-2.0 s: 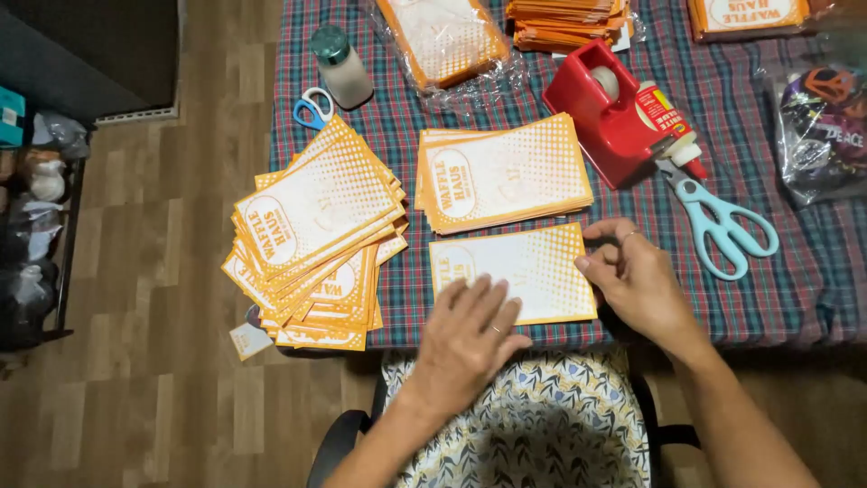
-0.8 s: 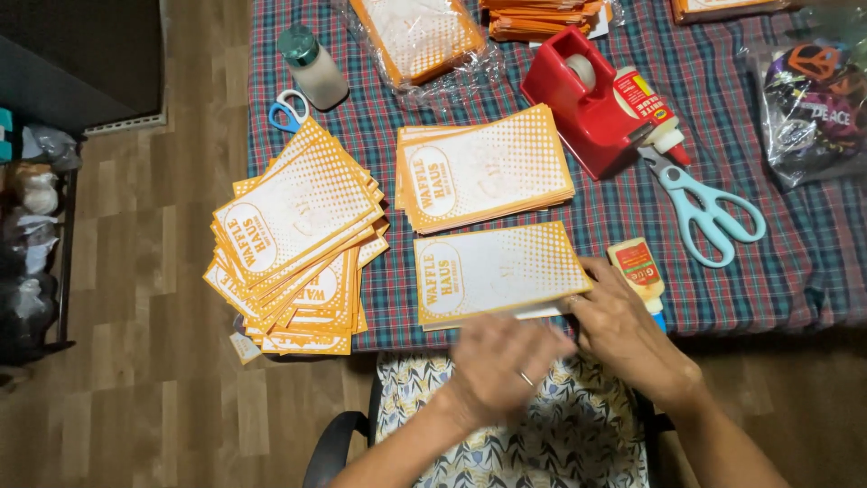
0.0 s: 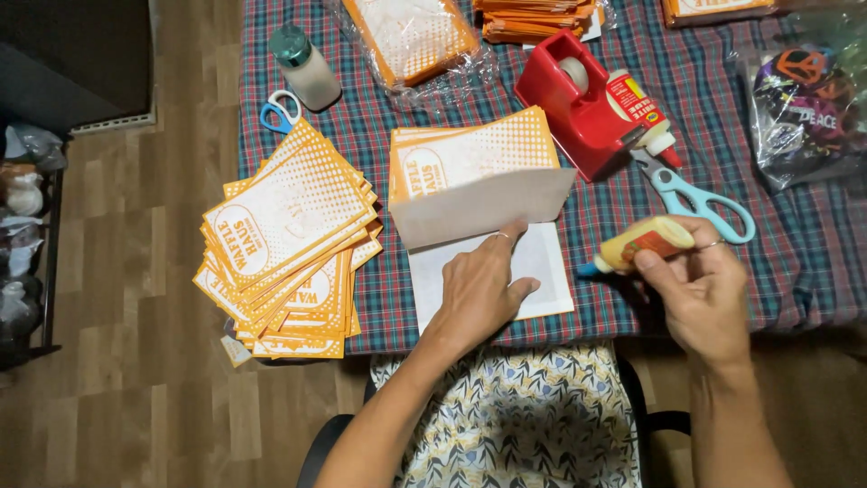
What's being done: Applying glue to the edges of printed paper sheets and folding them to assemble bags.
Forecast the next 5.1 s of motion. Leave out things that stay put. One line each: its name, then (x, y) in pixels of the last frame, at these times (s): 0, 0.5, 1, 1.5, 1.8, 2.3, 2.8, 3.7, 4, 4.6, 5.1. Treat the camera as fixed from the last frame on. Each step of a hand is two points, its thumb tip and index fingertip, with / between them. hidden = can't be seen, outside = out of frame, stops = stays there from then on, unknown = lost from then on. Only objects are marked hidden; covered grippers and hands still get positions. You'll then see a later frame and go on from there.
small yellow glue bottle with blue tip: (642, 245) (606, 230) (613, 264) (586, 295) (495, 325) (602, 290) (616, 260) stops
orange and white folded Waffle Haus sheet: (488, 251) (491, 259) (490, 259) (492, 265) (492, 254) (494, 266) (493, 272) (489, 273) stops
left hand: (537, 285)/(520, 223) (547, 297)/(522, 227) (550, 301)/(523, 231) (525, 272)/(505, 285) (510, 253)/(528, 239) (513, 305)/(524, 298) (465, 335)/(468, 320) (457, 335)/(462, 319) (486, 325)/(459, 319) (440, 272)/(433, 238) (545, 348)/(505, 266)
right hand: (641, 255)/(652, 226) (602, 238)/(617, 217) (613, 274)/(622, 251) (585, 309)/(594, 280) (489, 332)/(497, 305) (622, 288)/(640, 244) (600, 298)/(587, 287) (571, 319)/(551, 306) (570, 302)/(539, 237) (563, 305)/(539, 234) (531, 249)/(529, 221)

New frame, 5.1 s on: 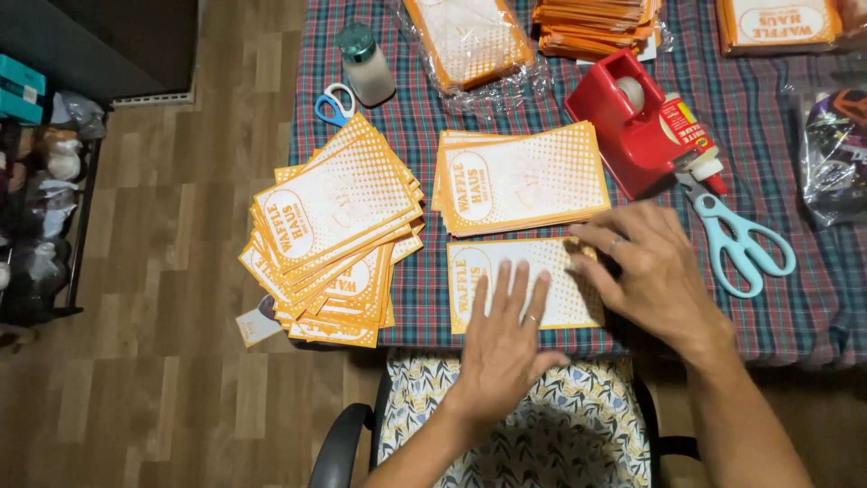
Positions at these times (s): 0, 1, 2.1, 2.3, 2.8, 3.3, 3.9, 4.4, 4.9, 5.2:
small yellow glue bottle with blue tip: (667, 277) (667, 277) (667, 277) (660, 277) (661, 252) (650, 224) (665, 298) (566, 313) (573, 303) (667, 279)
orange and white folded Waffle Haus sheet: (526, 285) (337, 192) stops
orange and white folded Waffle Haus sheet: (526, 175) (527, 269) (532, 271) (527, 271) (526, 256) (528, 257) (525, 257) (530, 268) (527, 263) (534, 276)
left hand: (576, 357)/(545, 273) (530, 312)/(525, 302) (564, 334)/(589, 319) (565, 287)/(556, 273) (568, 288)/(562, 229) (580, 309)/(565, 234) (579, 310)/(564, 236) (544, 268)/(543, 273) (550, 253)/(545, 268) (579, 354)/(583, 345)
right hand: (573, 259)/(574, 232) (586, 313)/(556, 297) (633, 304)/(606, 271) (645, 296)/(686, 252) (648, 266)/(666, 249) (639, 234)/(660, 221) (657, 315)/(670, 295) (553, 328)/(564, 305) (583, 308)/(604, 271) (663, 278)/(681, 245)

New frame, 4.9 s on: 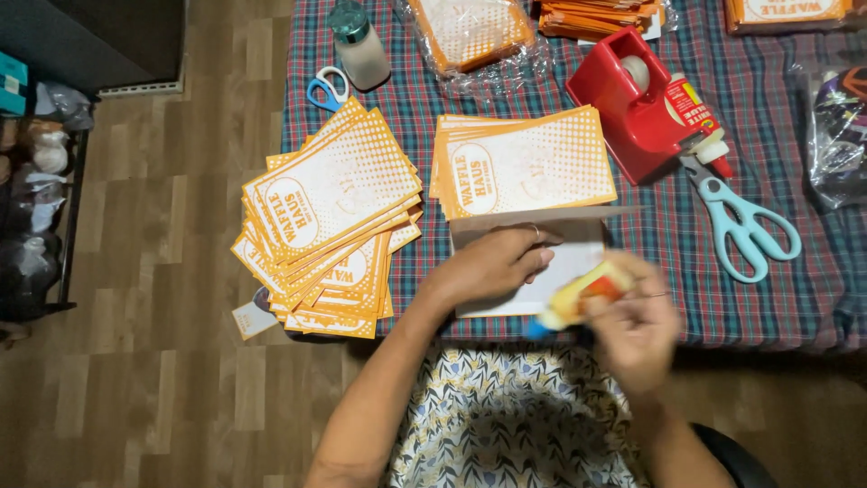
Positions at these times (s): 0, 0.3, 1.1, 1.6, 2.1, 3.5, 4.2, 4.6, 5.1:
small yellow glue bottle with blue tip: (583, 296) (677, 268) (692, 252) (692, 252) (692, 252) (692, 252) (692, 252) (692, 252) (697, 266)
orange and white folded Waffle Haus sheet: (530, 253) (537, 266) (531, 265) (530, 265) (529, 268) (357, 175) (327, 187) stops
orange and white folded Waffle Haus sheet: (530, 163) (530, 163) (530, 163) (530, 163) (530, 163) (542, 183) (541, 261) (542, 265) (527, 261)
left hand: (553, 243)/(549, 258) (585, 346)/(588, 336) (474, 318)/(494, 296) (480, 320)/(495, 297) (559, 271)/(555, 239) (350, 227)/(335, 174) (506, 274)/(515, 275) (523, 286)/(536, 266) (535, 295)/(546, 288)
right hand: (588, 299)/(610, 260) (669, 267)/(688, 233) (606, 314)/(590, 295) (597, 313)/(590, 295) (599, 312)/(588, 229) (594, 197)/(587, 207) (586, 312)/(618, 265) (586, 313)/(579, 285) (666, 271)/(700, 232)

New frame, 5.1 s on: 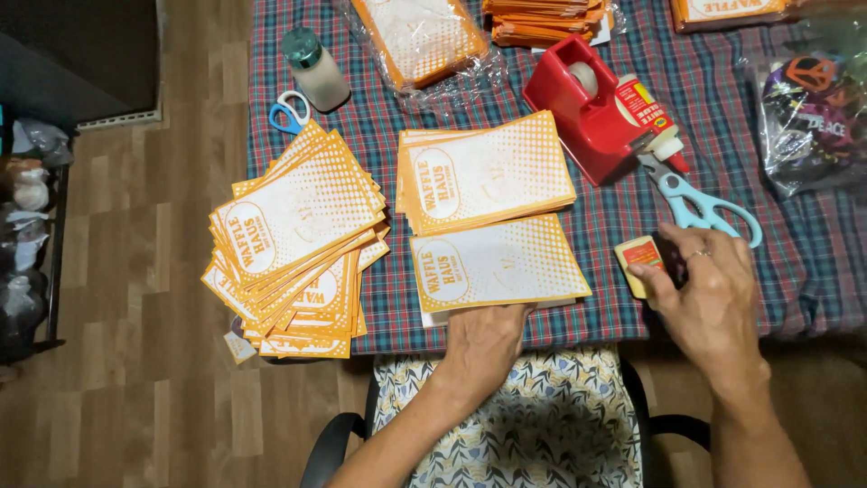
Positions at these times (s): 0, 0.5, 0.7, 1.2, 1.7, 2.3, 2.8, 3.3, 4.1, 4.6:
small yellow glue bottle with blue tip: (642, 266) (639, 252) (617, 261) (602, 233) (618, 295) (521, 334) (446, 340) (620, 272) stops
orange and white folded Waffle Haus sheet: (499, 267) (493, 270) (489, 278) (489, 262) (491, 278) (488, 280) (486, 276) (487, 289) stops
left hand: (509, 300)/(520, 292) (533, 299)/(514, 295) (534, 295)/(521, 267) (548, 314)/(524, 238) (551, 312)/(518, 268) (508, 280)/(516, 274) (503, 270)/(501, 289) (463, 368)/(481, 386) (446, 345)/(456, 328) (467, 348)/(452, 339)
right hand: (634, 268)/(664, 227) (642, 265)/(663, 237) (618, 272)/(636, 245) (603, 236)/(629, 219) (623, 303)/(639, 276) (532, 336)/(542, 313) (470, 341)/(481, 314) (620, 268)/(639, 235) (568, 328)/(551, 321) (565, 321)/(543, 256)

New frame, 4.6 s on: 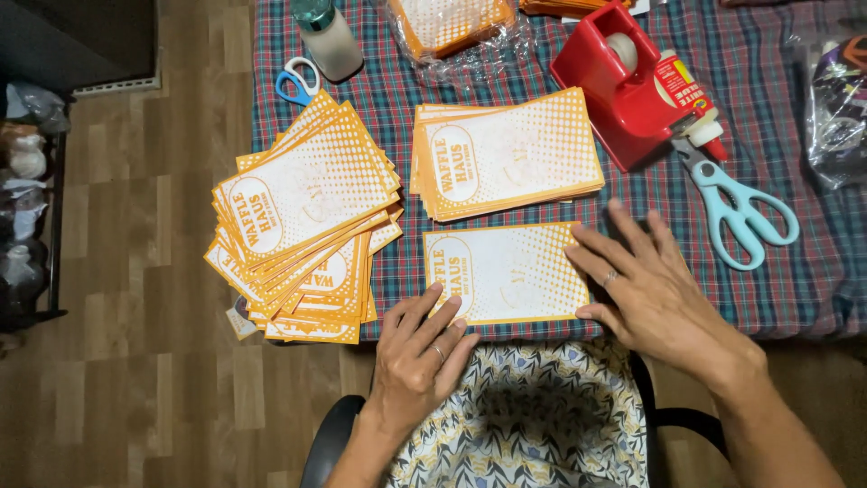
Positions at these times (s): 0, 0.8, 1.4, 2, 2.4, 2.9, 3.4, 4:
orange and white folded Waffle Haus sheet: (505, 272) (502, 277) (463, 295) (288, 196) stops
orange and white folded Waffle Haus sheet: (515, 148) (515, 148) (507, 156) (520, 260) (519, 264) (519, 264) (527, 261) (519, 260)
left hand: (480, 338)/(465, 327) (423, 266)/(412, 237) (410, 308)/(443, 273) (518, 324)/(521, 300) (519, 310)/(512, 308) (501, 305)/(499, 301) (539, 371)/(573, 344) (562, 278)/(532, 273)
right hand: (583, 312)/(565, 243) (581, 316)/(563, 231) (590, 190)/(545, 185) (596, 317)/(547, 297) (638, 288)/(636, 281) (654, 295)/(626, 289) (621, 321)/(571, 280) (657, 269)/(670, 240)

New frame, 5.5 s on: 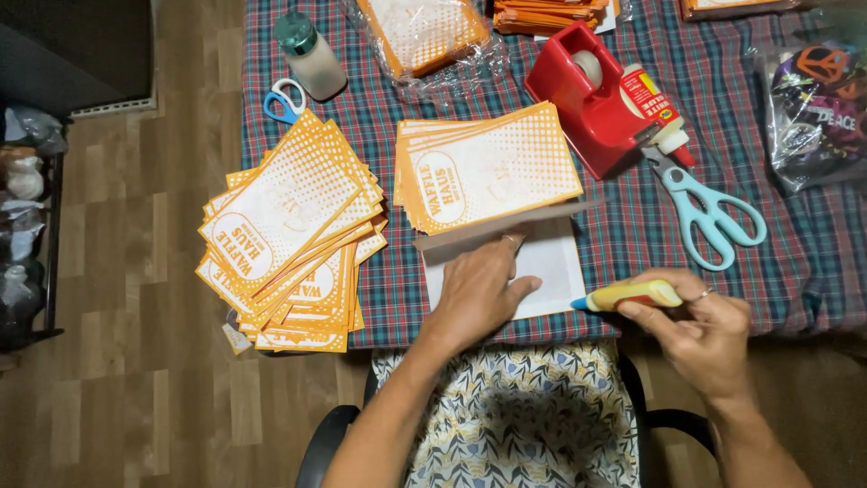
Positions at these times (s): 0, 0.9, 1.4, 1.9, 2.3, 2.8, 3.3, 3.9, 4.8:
small yellow glue bottle with blue tip: (630, 296) (573, 300) (642, 260) (654, 271) stops
orange and white folded Waffle Haus sheet: (501, 260) (503, 263) (503, 271) (502, 271) (502, 270) (503, 271) (502, 271) (506, 276) (275, 203)
orange and white folded Waffle Haus sheet: (496, 165) (496, 165) (496, 165) (496, 165) (496, 165) (496, 165) (496, 165) (496, 165) (506, 208)
left hand: (539, 280)/(517, 239) (517, 279)/(526, 269) (474, 333)/(479, 319) (467, 325)/(475, 317) (474, 332)/(475, 317) (516, 294)/(497, 307) (457, 284)/(473, 236) (517, 312)/(407, 250) (331, 239)/(284, 201)
right hand: (622, 306)/(636, 285) (586, 302)/(609, 254) (626, 277)/(634, 260) (576, 318)/(566, 304) (575, 315)/(567, 305) (580, 301)/(552, 219) (573, 304)/(549, 220) (578, 325)/(589, 203) (560, 241)/(541, 236)

